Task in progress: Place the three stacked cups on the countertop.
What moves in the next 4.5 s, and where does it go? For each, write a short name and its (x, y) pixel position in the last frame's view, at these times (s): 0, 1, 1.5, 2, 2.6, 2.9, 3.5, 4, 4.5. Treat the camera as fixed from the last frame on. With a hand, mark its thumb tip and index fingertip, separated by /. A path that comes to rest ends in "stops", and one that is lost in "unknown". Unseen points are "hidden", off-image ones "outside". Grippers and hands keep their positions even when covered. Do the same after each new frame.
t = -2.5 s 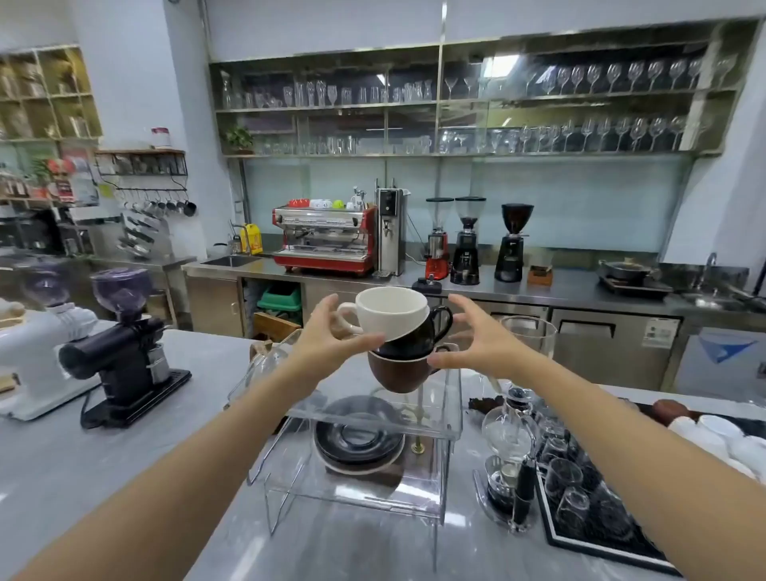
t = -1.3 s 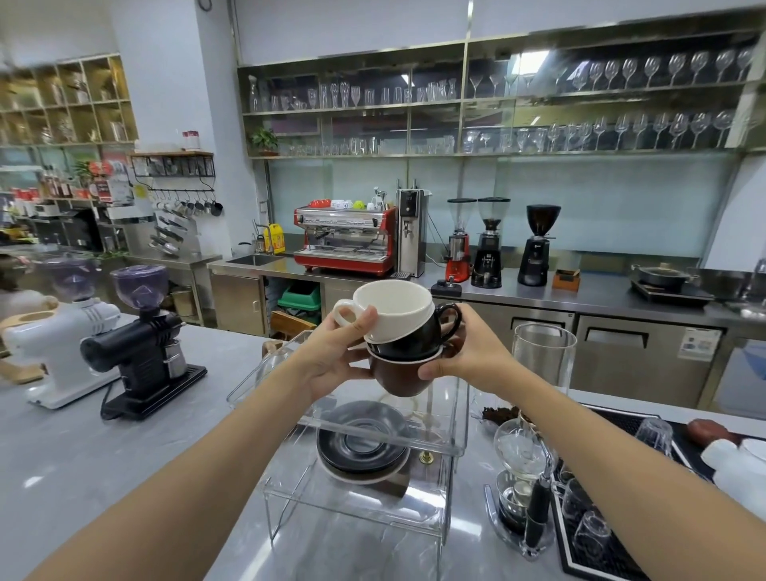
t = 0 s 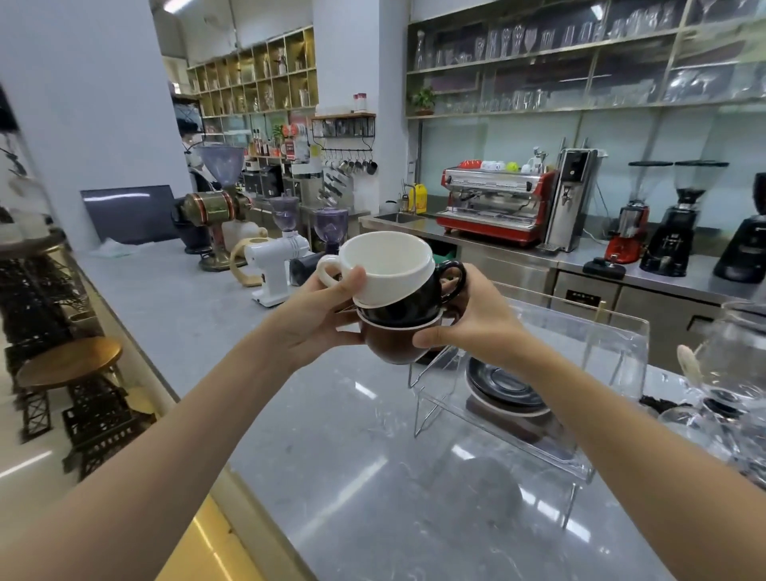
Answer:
white cup: (385, 266) (399, 419) (410, 458) (412, 478) (402, 496) stops
black cup: (405, 304) (416, 463) (424, 503) (425, 526) (411, 546) (409, 548) (408, 550) (427, 524) (427, 524)
brown cup: (400, 341) (407, 491) (413, 525) (413, 544) (401, 557) (399, 557) (398, 556) (406, 554) (406, 554)
left hand: (373, 278)/(371, 268) (385, 443)/(375, 432) (392, 476)/(380, 470) (393, 494)/(398, 456) (382, 513)/(392, 466) (378, 515)/(393, 467) (377, 514)/(386, 466) (303, 413)/(347, 427) (397, 377)/(425, 398)
right hand: (414, 341)/(432, 280) (419, 506)/(441, 430) (425, 547)/(449, 465) (419, 562)/(452, 480) outside/(439, 504) outside/(436, 511) (396, 579)/(436, 504) (443, 521)/(470, 475) (519, 436)/(513, 432)

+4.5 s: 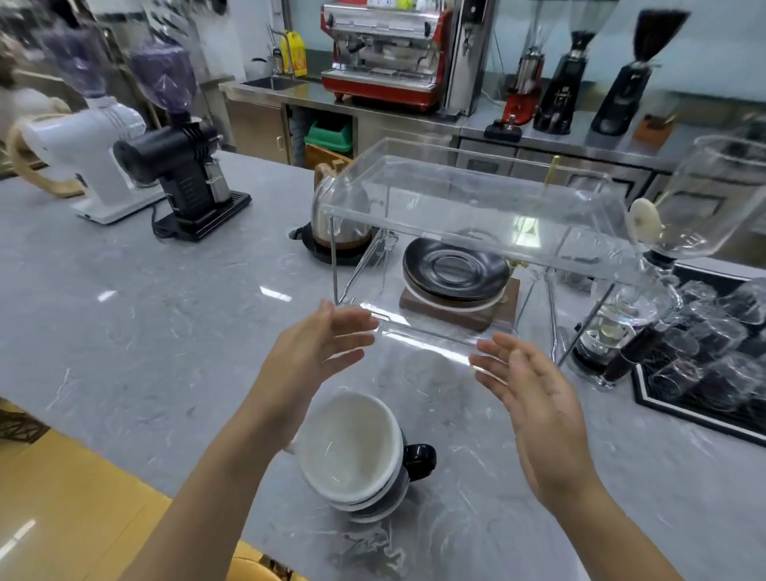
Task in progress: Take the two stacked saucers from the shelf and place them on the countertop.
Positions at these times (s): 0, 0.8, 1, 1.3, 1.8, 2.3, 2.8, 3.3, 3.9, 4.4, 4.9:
black saucer: (455, 267) (455, 267) (459, 263) (456, 265) (455, 265) (456, 268) (449, 298) (469, 360) (570, 459) (579, 518) (571, 539)
brown saucer: (452, 298) (452, 298) (453, 301) (451, 303) (451, 302) (452, 308) (447, 348) (472, 428) (595, 564) outside outside
left hand: (326, 299)/(369, 318) (395, 230)/(414, 238) (398, 224)/(421, 236) (397, 223)/(428, 240) (389, 224)/(425, 242) (388, 219)/(419, 238) (355, 254)/(405, 267) (375, 338)/(417, 323) (470, 428)/(519, 409) (482, 476)/(520, 462) (482, 495)/(515, 487)
right hand: (515, 354)/(488, 338) (527, 261)/(511, 257) (519, 263)/(507, 265) (513, 261)/(502, 257) (504, 251)/(499, 245) (507, 257)/(501, 241) (516, 291)/(506, 277) (574, 376)/(540, 339) (710, 499)/(655, 438) (691, 532)/(662, 506) (673, 542)/(645, 518)

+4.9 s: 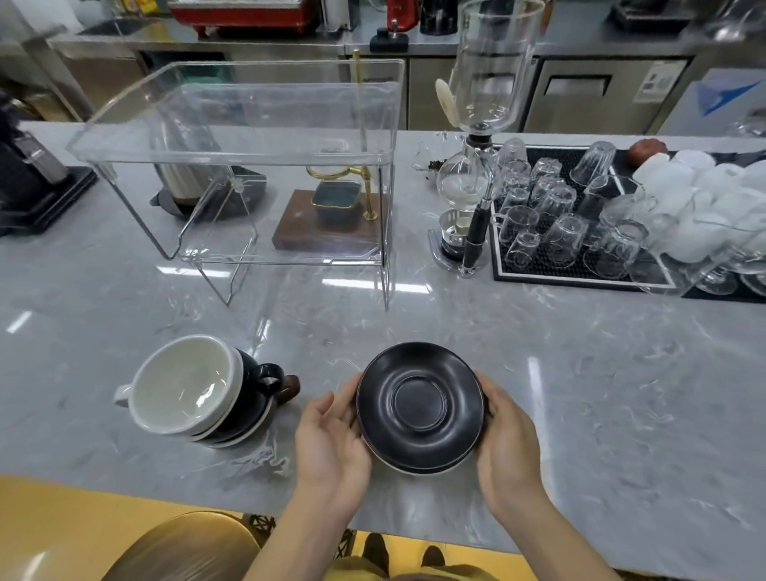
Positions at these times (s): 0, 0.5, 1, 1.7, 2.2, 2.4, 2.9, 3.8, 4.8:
black saucer: (420, 405) (417, 412) (418, 413) (418, 418) (423, 424) (424, 425) (418, 416) (452, 368) (520, 377)
brown saucer: (419, 470) (417, 473) (418, 474) (420, 411) stops
left hand: (337, 393)/(371, 379) (338, 399)/(366, 384) (334, 395)/(360, 381) (357, 391)/(352, 420) (364, 392)/(348, 422) (364, 392)/(345, 422) (366, 387)/(346, 426) (409, 341)/(399, 372) (495, 335)/(474, 354)
right hand: (483, 381)/(456, 369) (474, 392)/(459, 375) (485, 398)/(464, 382) (465, 396)/(487, 429) (464, 399)/(496, 427) (465, 399)/(495, 426) (463, 399)/(499, 428) (514, 358)/(545, 394) (585, 373)/(614, 411)

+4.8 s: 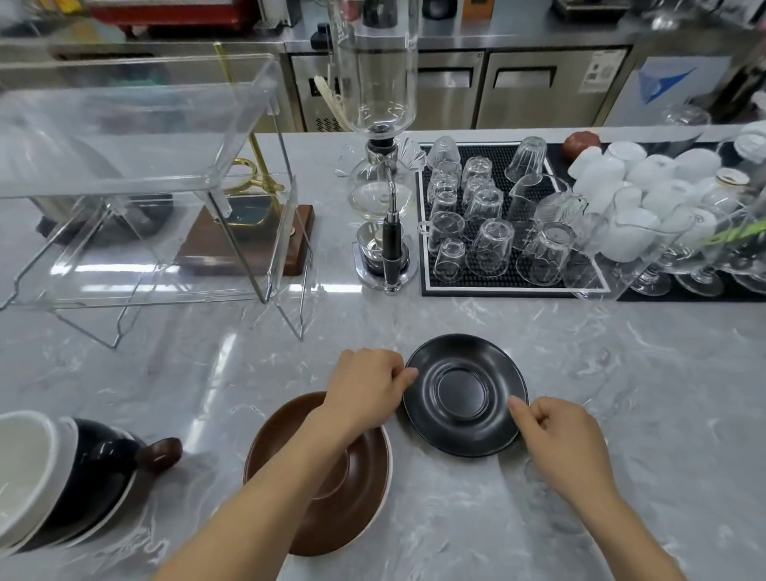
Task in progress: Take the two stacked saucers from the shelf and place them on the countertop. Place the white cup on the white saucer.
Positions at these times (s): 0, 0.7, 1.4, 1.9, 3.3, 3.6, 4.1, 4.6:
white cup: (26, 477) (26, 477) (26, 477) (26, 477) (21, 475) (12, 477) outside (86, 377)
black saucer: (463, 394) (463, 395) (477, 388) stops
left hand: (415, 363)/(395, 386) (419, 359)/(395, 378) (285, 392)/(276, 419) (164, 452)/(159, 466) (27, 548)/outside (26, 549)/outside outside (40, 460)/(39, 400)
right hand: (513, 400)/(544, 442) (509, 399)/(544, 441) (377, 387)/(396, 416) (245, 433)/(242, 445) (1, 545)/outside outside outside (99, 450)/(104, 336)

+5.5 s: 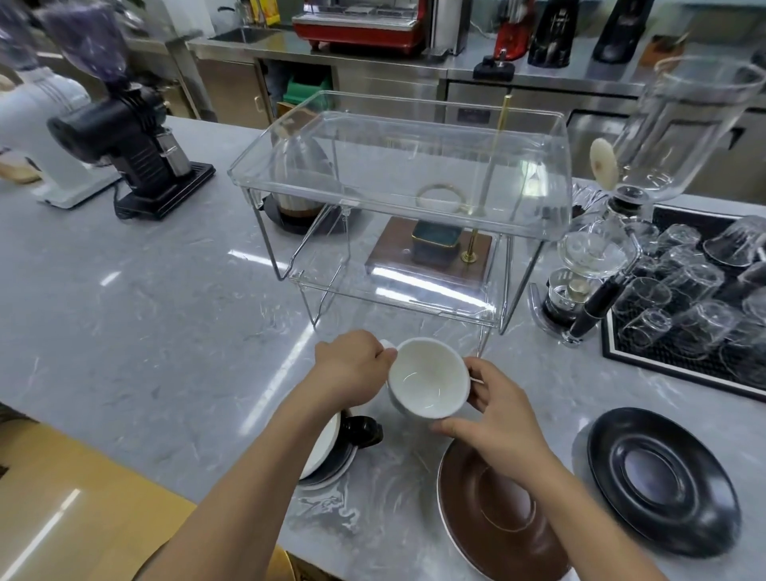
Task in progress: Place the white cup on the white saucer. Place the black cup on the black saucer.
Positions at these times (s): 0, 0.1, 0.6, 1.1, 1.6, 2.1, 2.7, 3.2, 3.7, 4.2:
black cup: (328, 440) (328, 440) (328, 440) (328, 440) (328, 440) (328, 440) (299, 433) (298, 431) (290, 419) (319, 398)
left hand: (391, 340)/(372, 372) (393, 345)/(377, 375) (390, 365)/(383, 390) (387, 348)/(378, 367) (303, 363)/(318, 367) (275, 433)/(264, 397) (326, 485)/(291, 400) (326, 489)/(290, 398) (322, 487)/(275, 376) (336, 475)/(309, 357)
right hand: (428, 432)/(443, 370) (430, 431)/(445, 368) (432, 431)/(444, 370) (439, 431)/(450, 367) (422, 410)/(423, 366) (372, 433)/(364, 409) (358, 422)/(357, 441) (352, 417)/(359, 445) (356, 413)/(360, 441) (386, 405)/(392, 432)

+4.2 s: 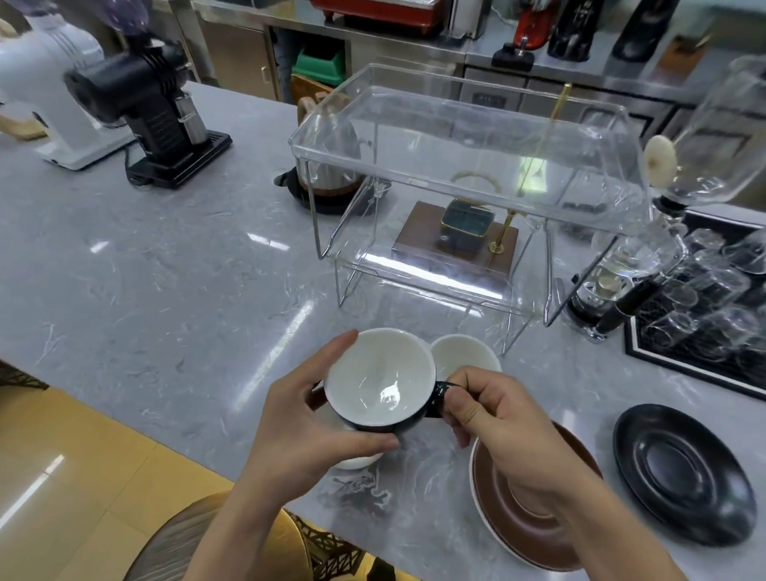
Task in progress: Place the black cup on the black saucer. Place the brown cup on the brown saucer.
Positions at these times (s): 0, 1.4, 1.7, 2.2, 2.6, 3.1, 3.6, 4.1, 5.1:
black cup: (381, 380) (675, 439) (697, 444) (690, 455) (689, 460) (699, 462) stops
left hand: (395, 457)/(365, 339) (706, 526)/(699, 389) (732, 524)/(734, 400) (721, 525)/(714, 410) (713, 523)/(709, 417) (700, 495)/(707, 426) (557, 439)/(570, 431) (473, 427)/(484, 434) (386, 481)/(327, 396)
right hand: (442, 391)/(449, 418) outside outside outside outside outside (687, 465)/(699, 477) (571, 433)/(581, 444) (413, 425)/(398, 406)

